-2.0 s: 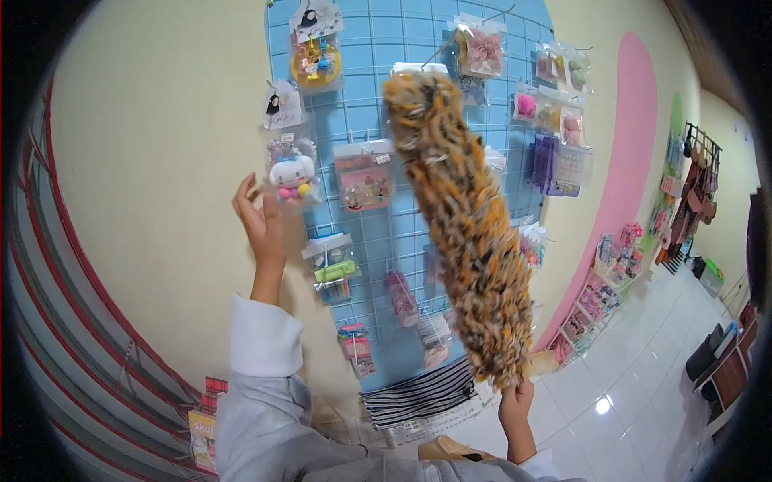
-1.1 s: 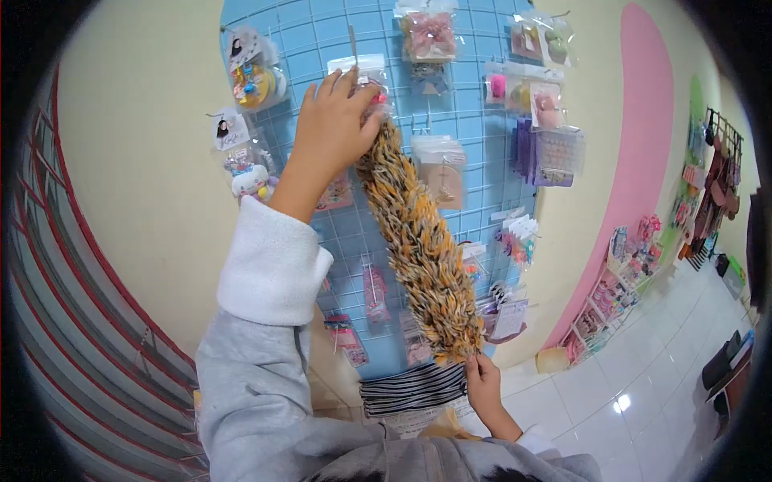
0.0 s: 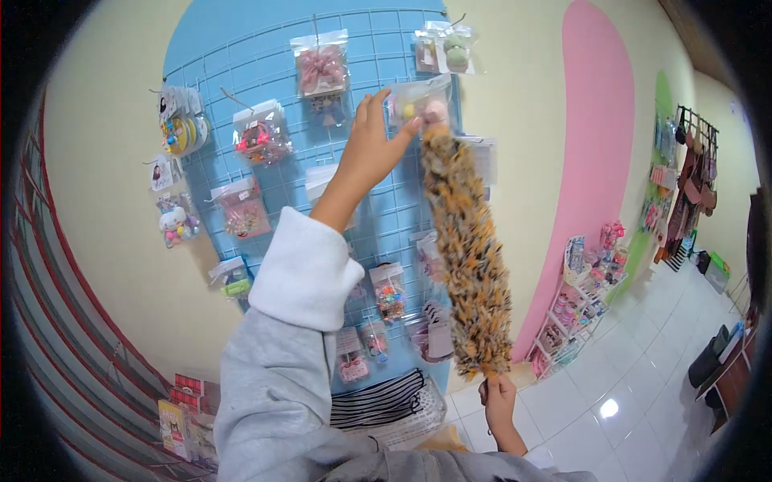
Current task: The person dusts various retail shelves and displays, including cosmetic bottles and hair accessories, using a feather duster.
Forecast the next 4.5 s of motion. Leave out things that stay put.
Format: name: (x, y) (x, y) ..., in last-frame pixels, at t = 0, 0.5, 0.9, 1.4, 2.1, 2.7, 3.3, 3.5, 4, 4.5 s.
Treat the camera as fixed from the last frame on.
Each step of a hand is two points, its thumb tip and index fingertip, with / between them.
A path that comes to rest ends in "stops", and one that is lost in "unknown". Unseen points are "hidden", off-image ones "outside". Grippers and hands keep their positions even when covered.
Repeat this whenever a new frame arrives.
orange and grey fluffy duster: (468, 253) (449, 260) (454, 254) (450, 246) (446, 256) (415, 244) (383, 214) (386, 218) (451, 225) (527, 170)
left hand: (418, 124)/(382, 92) (439, 113)/(391, 82) unknown
right hand: (493, 373)/(486, 389) (488, 359)/(482, 376) (494, 359)/(487, 375) (483, 343)/(475, 362) (480, 360)/(473, 378) (460, 350)/(456, 367) (430, 318)/(427, 339) (432, 320)/(429, 341) (490, 358)/(482, 370) (551, 298)/(541, 311)

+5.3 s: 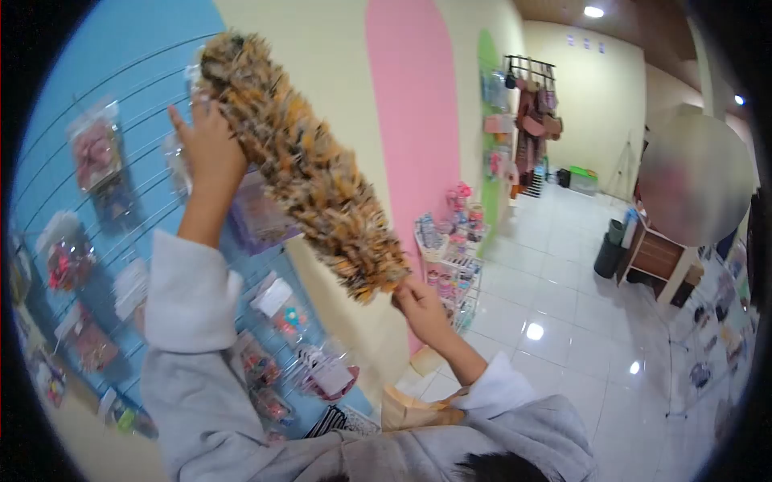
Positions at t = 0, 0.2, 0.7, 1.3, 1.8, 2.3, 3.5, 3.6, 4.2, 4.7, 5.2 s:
orange and grey fluffy duster: (306, 171) (326, 181) (416, 196) (599, 247) (714, 332) hidden hidden hidden hidden hidden hidden
left hand: (230, 139)/(223, 111) (240, 118)/(232, 103) (260, 183)/(258, 160) (474, 236)/(477, 222) (636, 284)/(638, 277) (693, 280)/(695, 277) unknown
right hand: (399, 282)/(400, 299) (404, 292)/(404, 309) (463, 316)/(453, 324) (595, 354)/(581, 362) (680, 414)/(669, 421) unknown

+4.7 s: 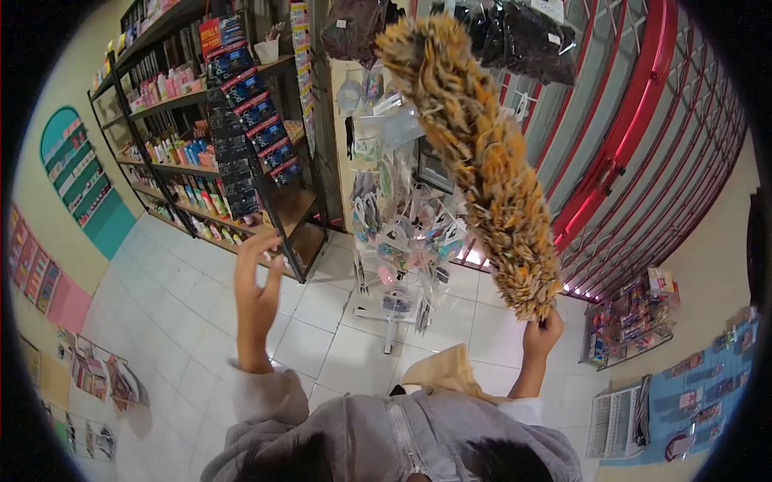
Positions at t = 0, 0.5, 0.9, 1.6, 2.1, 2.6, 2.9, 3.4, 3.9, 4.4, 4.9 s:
orange and grey fluffy duster: (492, 169) (553, 189) (543, 252) (537, 268) (530, 246) (551, 241) (493, 235) (486, 221) (545, 257) (576, 247) (551, 219)
left hand: (278, 261)/(278, 244) (384, 133)/(383, 115) (398, 123)/(401, 108) (400, 99)/(407, 73) (410, 106)/(406, 68) (411, 104)/(407, 69) (406, 100)/(410, 73) (416, 126)/(418, 88) (460, 149)/(474, 128) (466, 198)/(481, 185) (459, 202)/(471, 193)
right hand: (532, 307)/(536, 304) (540, 327)/(545, 327) (506, 375)/(511, 379) (519, 397)/(522, 400) (533, 380)/(538, 384) (549, 370)/(552, 373) (546, 345)/(550, 362) (551, 328)/(556, 336) (575, 366)/(572, 377) (570, 360)/(570, 357) (555, 330)/(553, 334)

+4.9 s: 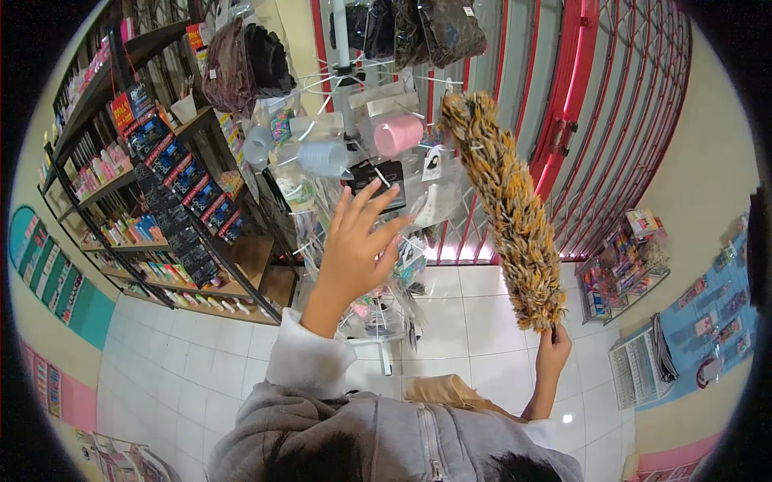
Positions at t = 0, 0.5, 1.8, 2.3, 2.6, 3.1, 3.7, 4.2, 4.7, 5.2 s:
orange and grey fluffy duster: (511, 210) (538, 210) (494, 167) (503, 142) (457, 153) (453, 166) (448, 155) (459, 160) (473, 174) (459, 180)
left hand: (396, 236)/(406, 221) (460, 216)/(475, 192) (493, 162)/(485, 128) (485, 143)/(469, 118) (473, 157)/(471, 144) (469, 154)/(466, 136) (451, 212)/(438, 214) (444, 214)/(433, 220) (461, 198)/(446, 203) (462, 206)/(442, 209)
right hand: (546, 326)/(544, 329) (561, 321)/(558, 328) (560, 249)/(562, 248) (559, 214)/(558, 214) (529, 197)/(530, 198) (514, 172)/(516, 172) (500, 150)/(501, 149) (520, 143)/(523, 141) (527, 153)/(527, 149) (530, 153)/(525, 149)

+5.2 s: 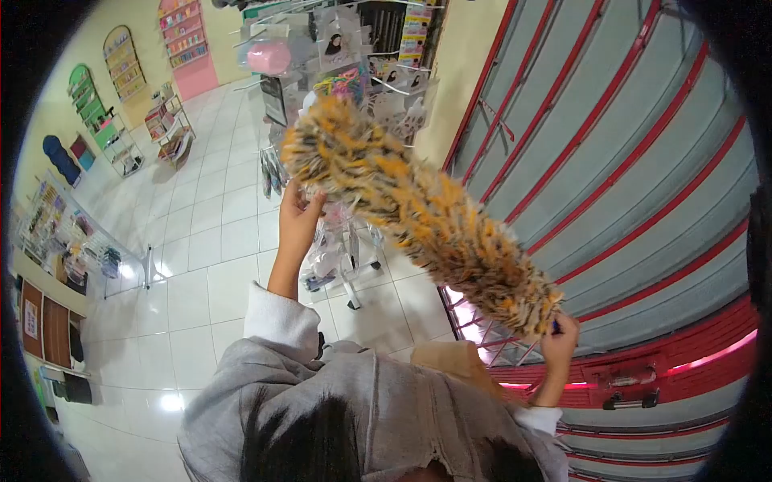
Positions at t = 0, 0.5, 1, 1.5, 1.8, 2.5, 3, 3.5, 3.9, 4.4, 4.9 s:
orange and grey fluffy duster: (427, 217) (475, 233) (435, 241) (471, 223) (491, 235) (506, 227) (480, 221) (499, 218) (452, 253) (358, 265) (324, 276)
left hand: (323, 193)/(311, 174) (320, 192)/(310, 175) (314, 197)/(308, 177) (317, 195)/(309, 177) (319, 194)/(311, 176) (325, 191)/(317, 176) (325, 194)/(319, 178) (323, 195)/(312, 177) (275, 199)/(275, 175) (277, 194)/(285, 185) (263, 178)/(270, 174)
right hand: (549, 323)/(553, 312) (557, 328)/(566, 328) (550, 324)/(559, 321) (594, 305)/(610, 299) (622, 298)/(644, 285) (624, 295)/(646, 282) (620, 300)/(643, 286) (614, 309)/(633, 303) (560, 331)/(577, 325) (439, 345)/(461, 334) (361, 394)/(378, 397)

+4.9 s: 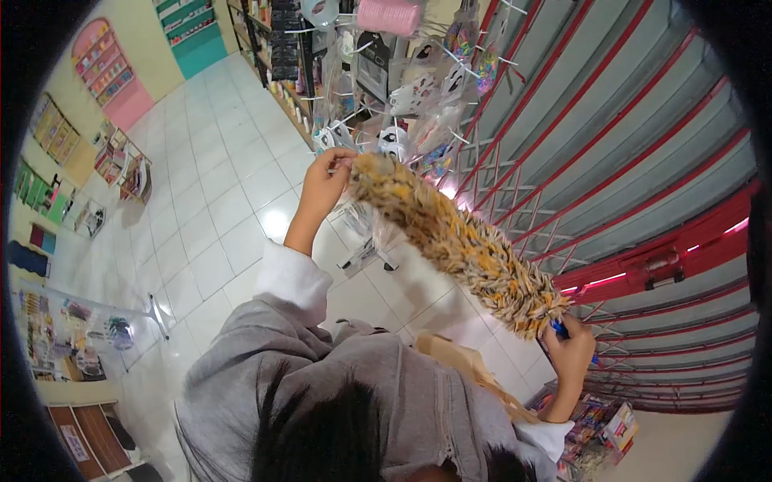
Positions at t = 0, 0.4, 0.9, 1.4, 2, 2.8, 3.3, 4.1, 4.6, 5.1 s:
orange and grey fluffy duster: (463, 243) (431, 283) (376, 269) (312, 277) (312, 238) (271, 214) (278, 206) (236, 168) (266, 139) (280, 128)
left hand: (349, 161)/(353, 155) (312, 170)/(315, 159) (282, 206)/(282, 188) (236, 233)/(239, 215) (254, 150)/(262, 134) (292, 119)/(301, 105) (276, 119)/(286, 109) (247, 113)/(259, 105) (299, 84)/(312, 76) (326, 71)/(338, 62)
right hand: (548, 326)/(560, 322) (506, 352)/(521, 351) (430, 357)/(446, 365) (361, 372)/(382, 380) (331, 338)/(353, 352) (261, 301)/(275, 318) (250, 292)/(258, 310) (198, 235)/(204, 256) (219, 189)/(219, 207) (227, 166)/(228, 184)

